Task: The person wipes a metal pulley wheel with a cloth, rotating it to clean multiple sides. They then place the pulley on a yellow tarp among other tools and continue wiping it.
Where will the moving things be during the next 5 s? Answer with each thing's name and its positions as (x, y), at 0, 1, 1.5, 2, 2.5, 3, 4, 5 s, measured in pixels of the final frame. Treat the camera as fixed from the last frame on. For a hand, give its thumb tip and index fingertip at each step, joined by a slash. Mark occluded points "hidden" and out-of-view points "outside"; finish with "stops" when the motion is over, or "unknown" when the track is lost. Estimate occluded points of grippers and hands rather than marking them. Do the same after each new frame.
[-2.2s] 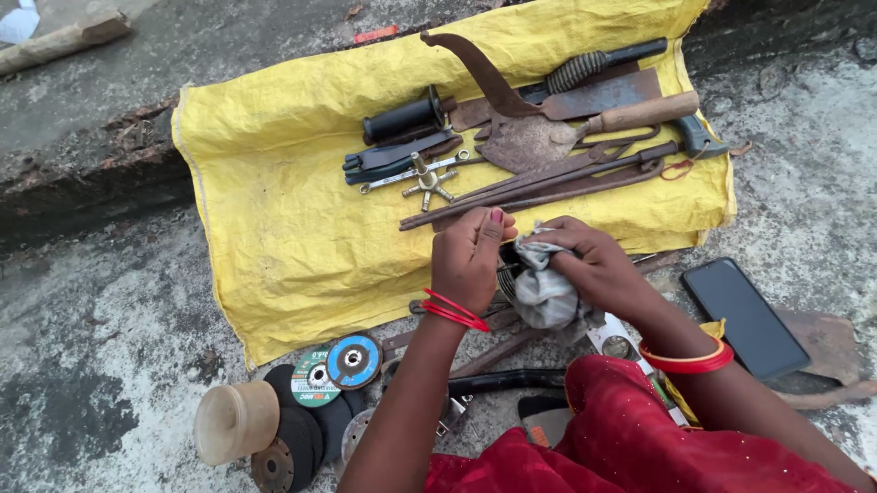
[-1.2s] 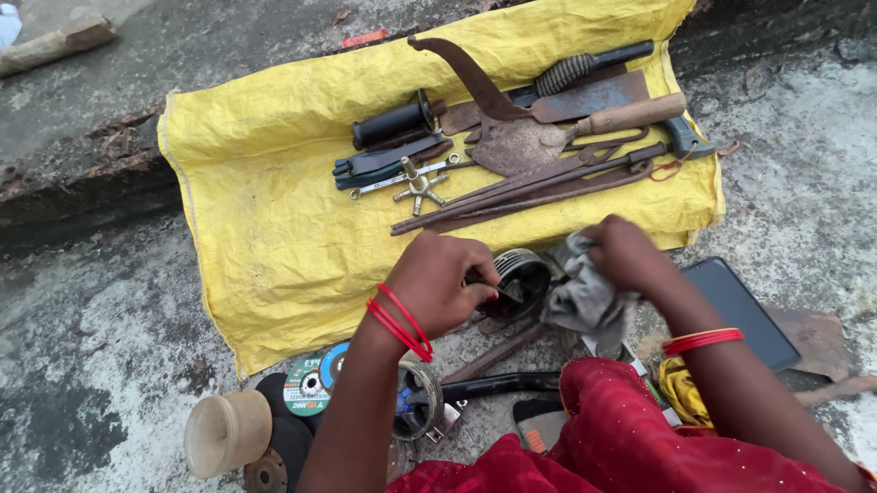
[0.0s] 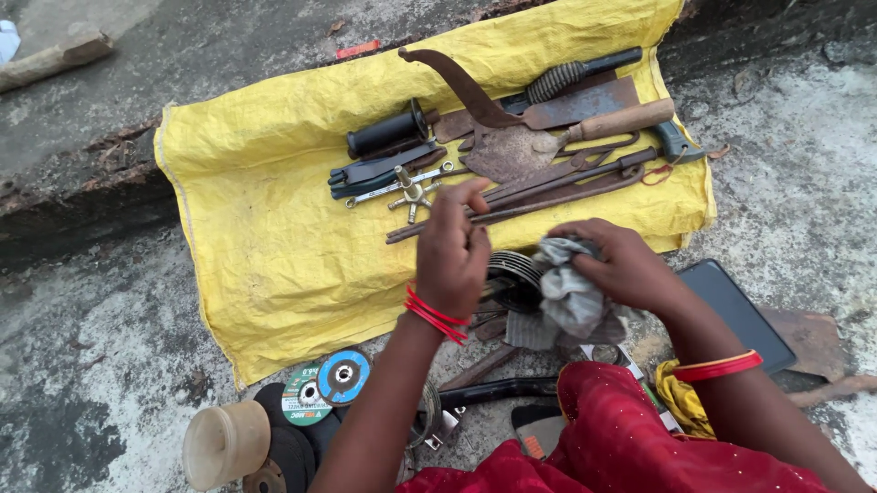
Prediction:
grey cloth: (573, 290) (610, 230) (478, 286) (493, 281) (504, 276) (497, 284) (578, 299) (591, 283)
left hand: (481, 230)/(483, 183) (453, 216)/(449, 202) (461, 244)/(482, 205) (421, 201)/(472, 215) (424, 207)/(464, 183) (453, 211)/(475, 213) (515, 202)/(532, 205) (501, 183)/(514, 191)
right hand: (574, 261)/(553, 232) (645, 170)/(632, 148) (480, 260)/(466, 234) (471, 290)/(450, 255) (476, 290)/(450, 252) (491, 297)/(468, 256) (618, 273)/(620, 272) (536, 295)/(533, 279)

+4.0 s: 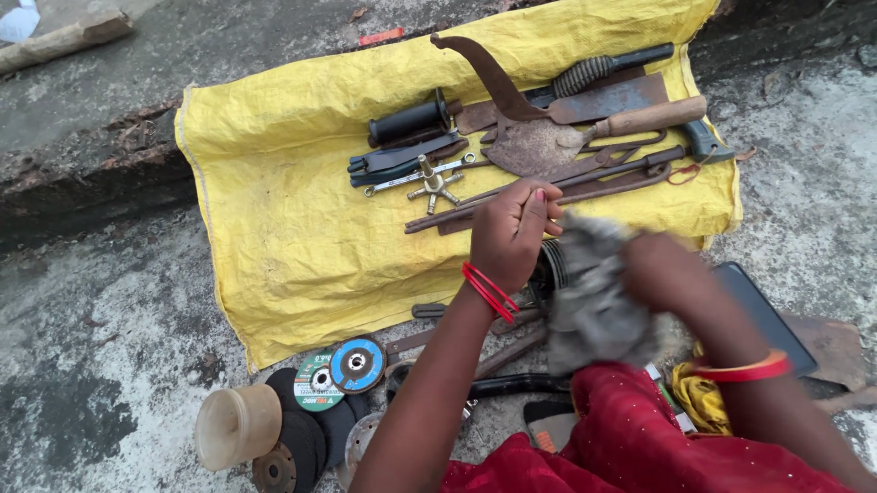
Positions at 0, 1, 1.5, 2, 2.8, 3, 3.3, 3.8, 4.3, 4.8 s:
grooved wheel with black bracket arm: (548, 270) (545, 259) (549, 260) (554, 262) hidden hidden hidden (573, 271) (571, 265) (570, 260)
grey cloth: (595, 294) (609, 279) (588, 282) (604, 284) (602, 278) (609, 277) (622, 275) (615, 290) (629, 278) (618, 293)
left hand: (541, 192)/(558, 196) (528, 172)/(540, 181) (526, 173)/(537, 183) (541, 177)/(547, 189) (547, 192)/(550, 204) (557, 201)/(559, 209) (561, 197)/(563, 208) (571, 184)/(568, 199) (568, 189)/(568, 203) (557, 177)/(556, 196)
right hand: (637, 269)/(639, 269) (553, 289)/(550, 273) (556, 293)/(552, 257) (561, 327)/(553, 298) (562, 281)/(552, 240) (542, 246)/(541, 217) (554, 271)/(553, 245) (568, 314)/(566, 275) (550, 250)/(560, 225) (561, 310)/(568, 278)

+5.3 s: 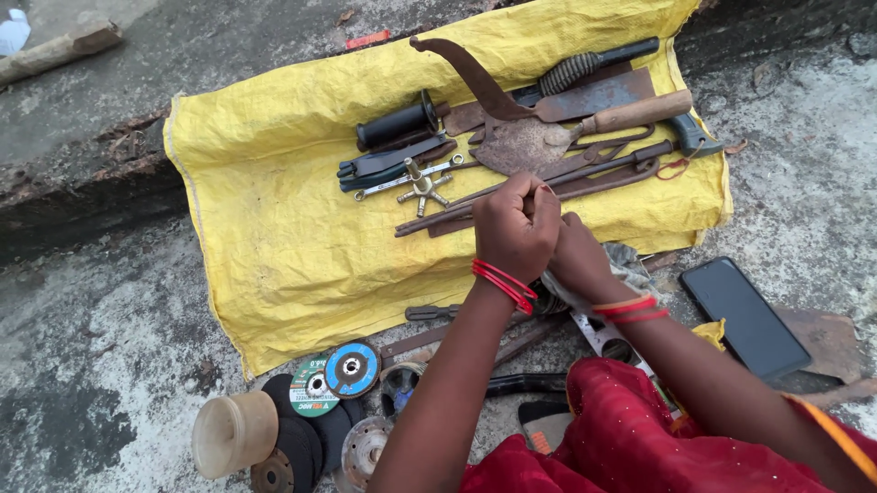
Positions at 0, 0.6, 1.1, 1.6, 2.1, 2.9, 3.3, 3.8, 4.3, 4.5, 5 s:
grooved wheel with black bracket arm: (555, 260) (553, 258) (542, 270) (535, 278) (540, 260) (516, 225) (506, 240) (515, 200) (513, 198) stops
grey cloth: (610, 274) (606, 290) (601, 274) (585, 285) (580, 274) (538, 265) (575, 274) (615, 222) (546, 262) (548, 268) (515, 248)
left hand: (547, 186)/(546, 202) (541, 183)/(542, 203) (551, 257)/(548, 267) (460, 317)/(455, 296) (430, 318)/(418, 302) (522, 298)/(512, 247) (486, 229)/(494, 227) (498, 183)/(498, 203) (508, 216)/(520, 189) (493, 221)/(509, 187) (485, 199)/(495, 200)
right hand: (539, 243)/(542, 228) (548, 295)/(554, 264) (535, 251)/(551, 225) (567, 258)/(599, 242) (567, 262)/(572, 235) (531, 305)/(534, 255) (570, 269)/(595, 224) (617, 203)/(638, 152) (544, 207)/(545, 156) (526, 193)/(511, 151) (507, 272)/(506, 236)

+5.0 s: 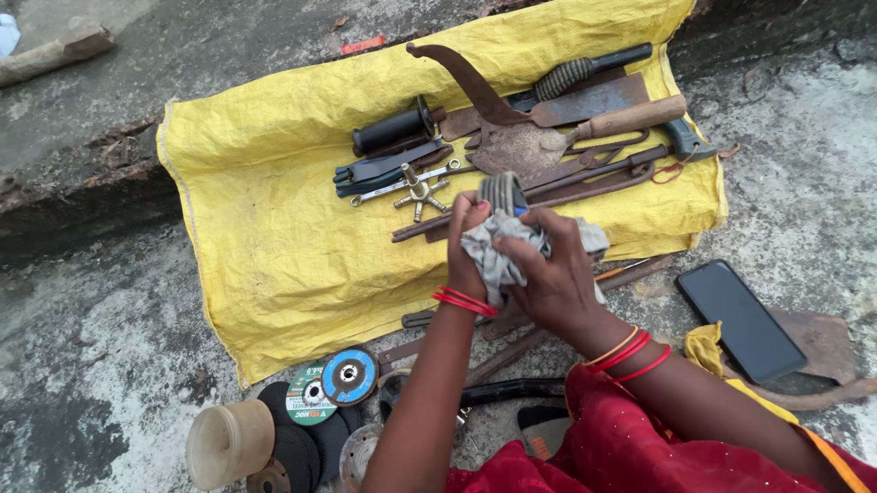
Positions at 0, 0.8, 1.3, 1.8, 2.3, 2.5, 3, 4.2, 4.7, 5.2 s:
grooved wheel with black bracket arm: (503, 199) hidden hidden hidden (485, 195) (495, 210) (521, 246) (562, 272) (551, 267) (548, 286)
grey cloth: (510, 251) (506, 245) (504, 241) (526, 260) (493, 257) (499, 255) (550, 287) (612, 246) (577, 274) (560, 268)
left hand: (479, 202)/(489, 203) (470, 212)/(485, 185) (461, 198)/(487, 184) (479, 230)/(498, 198) (455, 200)/(466, 195) (462, 213)/(480, 196) (510, 256)/(520, 238) (595, 318)/(552, 270) (584, 322)/(552, 257) (575, 324)/(553, 265)
right hand: (502, 274)/(500, 239) (507, 223)/(504, 187) (498, 222)/(502, 183) (510, 198)/(513, 167) (485, 269)/(480, 241) (491, 237)/(494, 202) (551, 208)/(533, 218) (627, 235)/(604, 217) (574, 255)/(573, 225) (544, 244)/(543, 229)

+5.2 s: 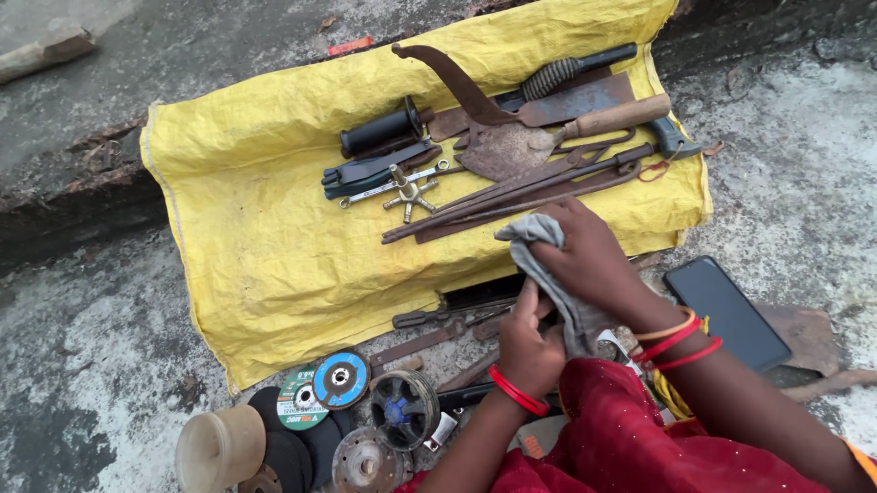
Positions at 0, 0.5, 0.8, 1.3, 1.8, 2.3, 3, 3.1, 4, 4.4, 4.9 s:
grooved wheel with black bracket arm: (540, 288) (527, 255) (535, 255) (533, 256) (521, 255) (541, 251) (515, 295) (507, 307) (400, 282) (419, 278) (405, 296)
grey cloth: (551, 270) (539, 262) (576, 272) (546, 264) (557, 269) (587, 258) (496, 251) (487, 268) (410, 287) (422, 275) (439, 286)
left hand: (567, 325)/(544, 266) (547, 303)/(547, 271) (552, 318)/(554, 286) (554, 306)/(550, 270) (544, 302)/(546, 273) (570, 290)/(558, 258) (517, 280)/(511, 254) (513, 293)/(505, 256) (432, 295)/(430, 264) (439, 294)/(435, 265) (435, 311)/(429, 278)
right hand: (535, 246)/(534, 231) (537, 259)/(536, 224) (529, 210)/(516, 217) (548, 263)/(544, 232) (531, 217)/(526, 200) (522, 200)/(541, 207) (488, 263)/(477, 224) (484, 284)/(464, 247) (396, 282)/(375, 243) (404, 254)/(409, 211) (412, 223)/(413, 185)

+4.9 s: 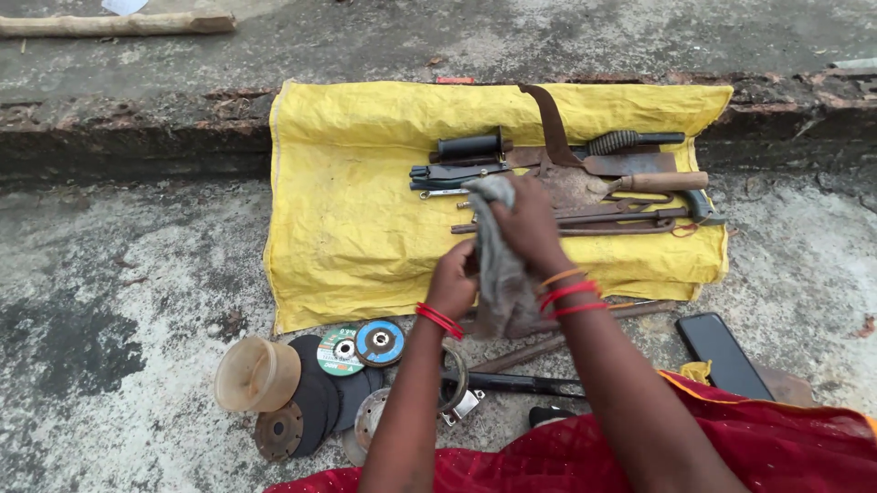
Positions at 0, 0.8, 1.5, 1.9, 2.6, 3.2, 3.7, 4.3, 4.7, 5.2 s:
grooved wheel with black bracket arm: (474, 257) (469, 239) (483, 249) (465, 232) (475, 232) (477, 227) (473, 228) (491, 252) (484, 259) (471, 268)
grey cloth: (500, 257) (489, 294) (507, 290) (487, 280) (492, 292) (505, 264) (501, 238) (538, 286) (535, 304) (521, 261)
left hand: (495, 275)/(497, 246) (480, 269)/(475, 245) (491, 274)/(489, 252) (472, 252)/(465, 231) (482, 256)/(476, 238) (491, 256)/(484, 235) (482, 249)/(479, 234) (477, 249)/(469, 230) (473, 240)/(448, 202) (497, 255)/(449, 215)
right hand: (494, 202)/(503, 174) (503, 241)/(501, 225) (502, 212)/(504, 209) (497, 226)/(498, 223) (505, 219)/(503, 226) (503, 202)/(504, 205) (490, 202)/(498, 196) (532, 226)/(509, 240) (520, 271)/(501, 265) (545, 213)/(514, 221)

